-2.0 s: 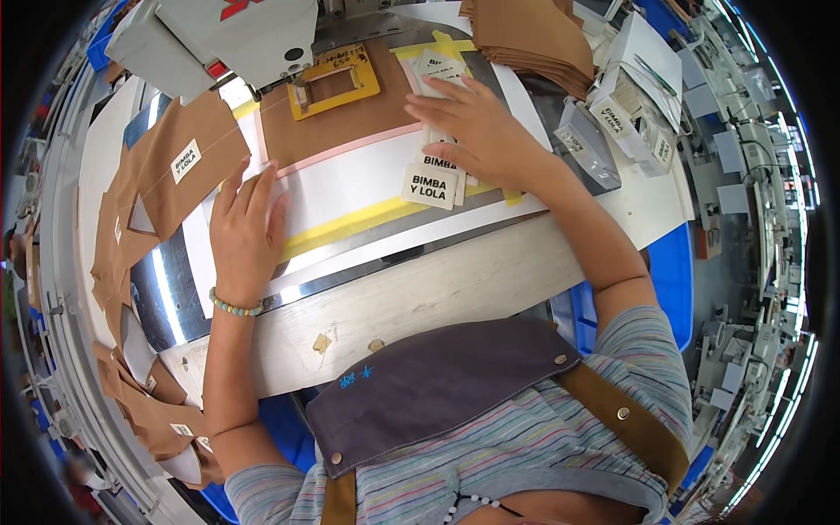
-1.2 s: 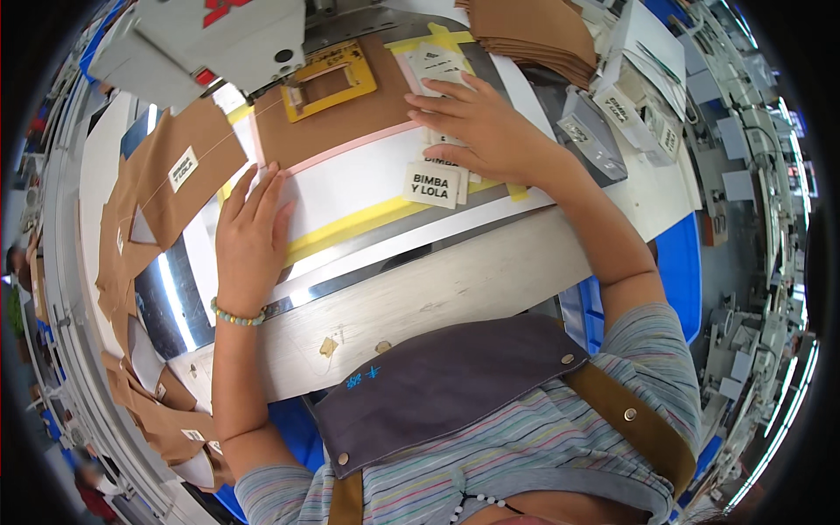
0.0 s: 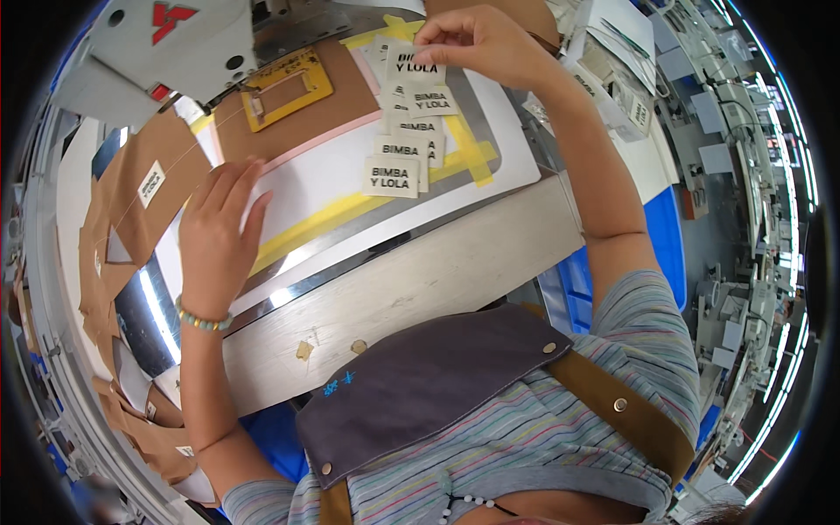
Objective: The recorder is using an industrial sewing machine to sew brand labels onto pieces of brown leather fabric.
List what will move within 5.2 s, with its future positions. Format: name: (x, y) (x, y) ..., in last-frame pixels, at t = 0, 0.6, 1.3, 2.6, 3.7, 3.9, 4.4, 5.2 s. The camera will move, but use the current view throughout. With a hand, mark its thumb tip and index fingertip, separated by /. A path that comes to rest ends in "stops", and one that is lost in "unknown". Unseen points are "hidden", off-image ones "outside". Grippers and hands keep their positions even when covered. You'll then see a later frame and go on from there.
white brand label: (416, 63) (283, 94) (288, 97) (271, 105) (272, 102) (275, 101) (266, 92) (279, 79)
left hand: (257, 195)/(254, 162) (250, 141)/(249, 128) (274, 148)/(270, 107) (254, 143)/(248, 118) (243, 153)/(240, 131) (241, 165)/(239, 144) (226, 188)/(224, 166) (239, 155)/(233, 118)
right hand: (415, 64)/(413, 60) (288, 81)/(282, 78) (287, 85)/(286, 83) (310, 98)/(277, 103) (313, 95)/(277, 107) (312, 95)/(279, 107) (303, 85)/(272, 98) outside

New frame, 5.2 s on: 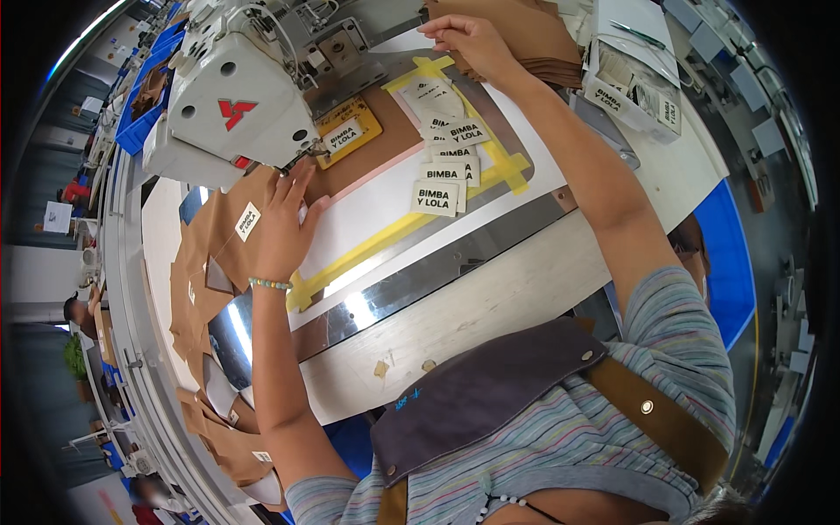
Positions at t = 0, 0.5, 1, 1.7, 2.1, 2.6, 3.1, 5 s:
brown leather piece: (361, 155) (357, 179) (356, 182) (346, 167) (333, 177) (337, 180) (331, 200) (243, 244)
brown leather piece: (243, 220) (243, 220) (243, 220) (243, 220) (243, 220) (244, 223) (260, 235) (198, 301)
white brand label: (343, 136) (328, 162) (326, 164) (316, 153) (315, 158) (336, 153) (343, 187) (238, 256)
left hand: (319, 202)/(309, 172) (330, 199)/(324, 172) (330, 200)/(327, 175) (319, 193)/(309, 169) (299, 214)/(280, 189) (307, 202)/(295, 187) (311, 245)/(315, 239) (410, 153)/(409, 138)
right hand: (436, 37)/(417, 35) (431, 42)/(419, 42) (432, 46)/(419, 47) (423, 61)/(409, 62) (416, 67)/(402, 68) (369, 165)/(360, 149) (383, 193)/(382, 187) (460, 72)/(461, 63)

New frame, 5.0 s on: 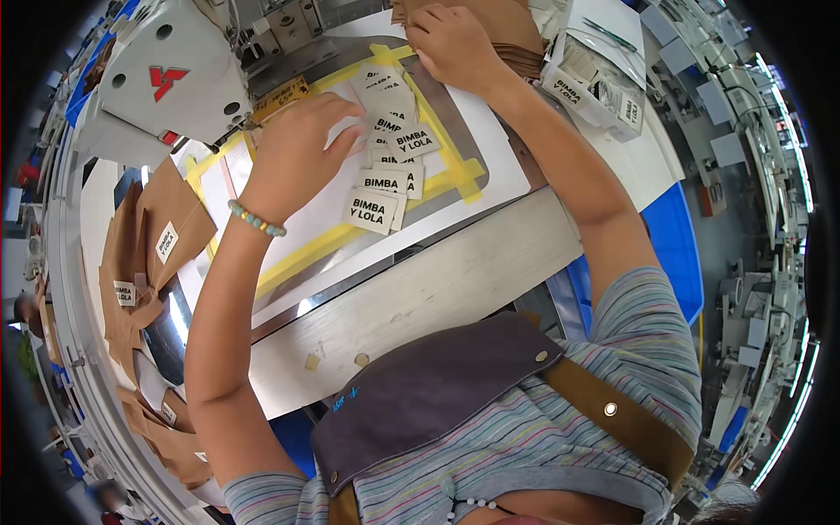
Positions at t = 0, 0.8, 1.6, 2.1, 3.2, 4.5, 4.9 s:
brown leather piece: (483, 24) (447, 10) (354, 71) (293, 144) (294, 155) stops
left hand: (352, 131)/(352, 115) (407, 28)/(413, 16) (326, 143)/(330, 135) (257, 203)/(257, 195) (257, 235)/(249, 200) stops
right hand: (418, 50)/(420, 41) (456, 40)/(453, 25) (416, 58)/(393, 54) (374, 112)/(341, 110) (373, 159)/(357, 116) (378, 173)/(365, 123) (377, 174)/(362, 126)

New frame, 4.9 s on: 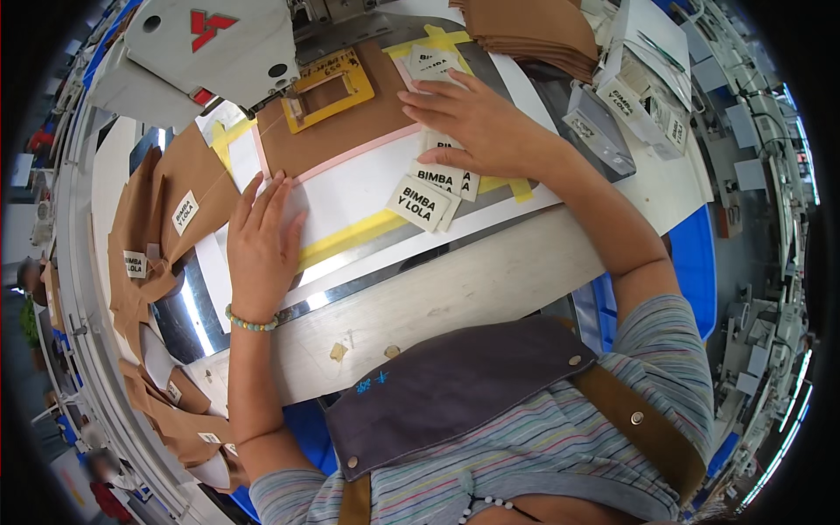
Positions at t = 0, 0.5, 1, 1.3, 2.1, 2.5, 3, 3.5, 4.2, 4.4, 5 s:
white brand label: hidden hidden hidden hidden (442, 44) (339, 97) (326, 101) (327, 100) (325, 101) (325, 101) (312, 108)
pile of white brand labels: (429, 193) (424, 190) (433, 161) (443, 127) stops
left hand: (293, 215)/(286, 177) (501, 493)/(596, 499) (503, 467)/(591, 477) (484, 454)/(576, 472) (500, 420)/(587, 432) (356, 178)/(358, 161) (322, 148)/(318, 113) (320, 147)/(313, 109) (313, 147)/(308, 118) (316, 145)/(310, 113) (288, 140)/(282, 120)
right hand: (424, 159)/(410, 108) (437, 166)/(433, 139) (469, 188)/(442, 183) (501, 116)/(483, 100) (455, 35)/(450, 33) (350, 77)/(344, 72) (338, 84)/(341, 83) (375, 94)/(361, 93) (378, 102)/(356, 96) (369, 106)/(346, 99) (351, 106)/(320, 114)

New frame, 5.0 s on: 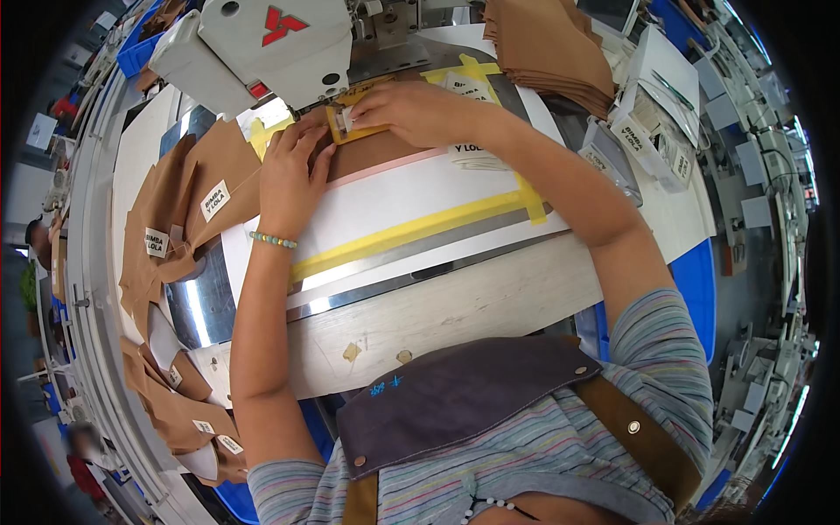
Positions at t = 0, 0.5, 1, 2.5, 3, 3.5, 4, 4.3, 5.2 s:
brown leather piece: (371, 150) (371, 150) (371, 150) (352, 149) (360, 148) (364, 147) (358, 129) (347, 139) (355, 144)
white brand label: (350, 119) (353, 117) (350, 119) (341, 120) (344, 122) (348, 121) (338, 107) (331, 113) (363, 115)
pile of white brand labels: (475, 155) (475, 155) (475, 155) (475, 155) (475, 155) (431, 175) (420, 154) (471, 169) (471, 169)
left hand: (325, 147)/(321, 127) (324, 149)/(319, 129) (310, 192)/(305, 171) (329, 171)/(332, 133) (333, 161)/(338, 129) (331, 156)/(337, 130) (327, 145)/(325, 117) (303, 162)/(285, 129) (325, 155)/(316, 152)
right hand: (387, 122)/(357, 126) (389, 120)/(362, 123) (386, 120)/(358, 126) (479, 121)/(462, 109) (462, 141)/(440, 135) (435, 170)/(413, 168) (426, 185)/(405, 184) (423, 200)/(398, 199) (399, 151)/(395, 141)

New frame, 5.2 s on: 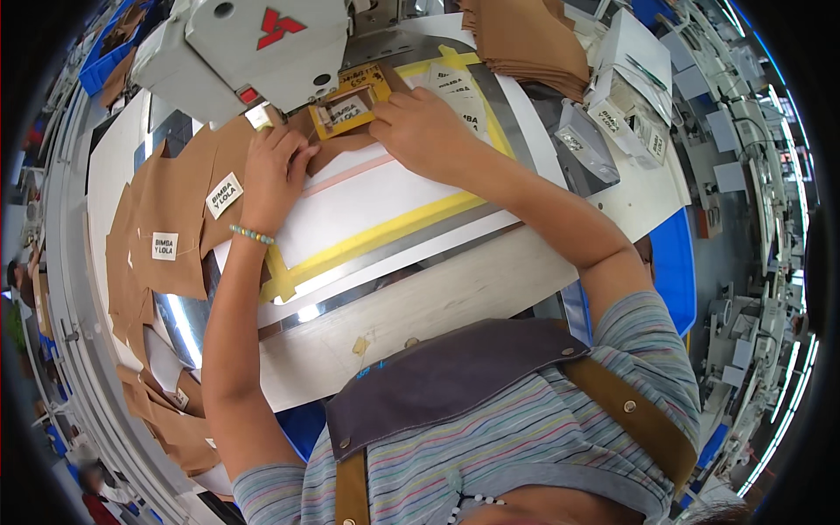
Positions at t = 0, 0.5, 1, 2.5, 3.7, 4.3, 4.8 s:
brown leather piece: (223, 180) (152, 224) (161, 222) stops
brown leather piece: (344, 142) (199, 185) (231, 173) (220, 189) stops
brown leather piece: hidden (525, 30) (527, 20) (434, 68) (367, 141) (365, 140) (361, 138)
white brand label: (345, 112) (203, 203) (220, 191) stops
left hand: (311, 154)/(302, 152) (187, 245)/(183, 239) (233, 200)/(224, 178) (392, 148)/(399, 133) (315, 211)/(317, 172) (317, 212)/(315, 172) (315, 212)/(312, 178)
right hand: (386, 144)/(381, 135) (456, 83)/(453, 68) (488, 52)/(486, 37) (493, 77)/(484, 70) (438, 154)/(424, 114) (458, 152)/(443, 126) (453, 160)/(432, 133)

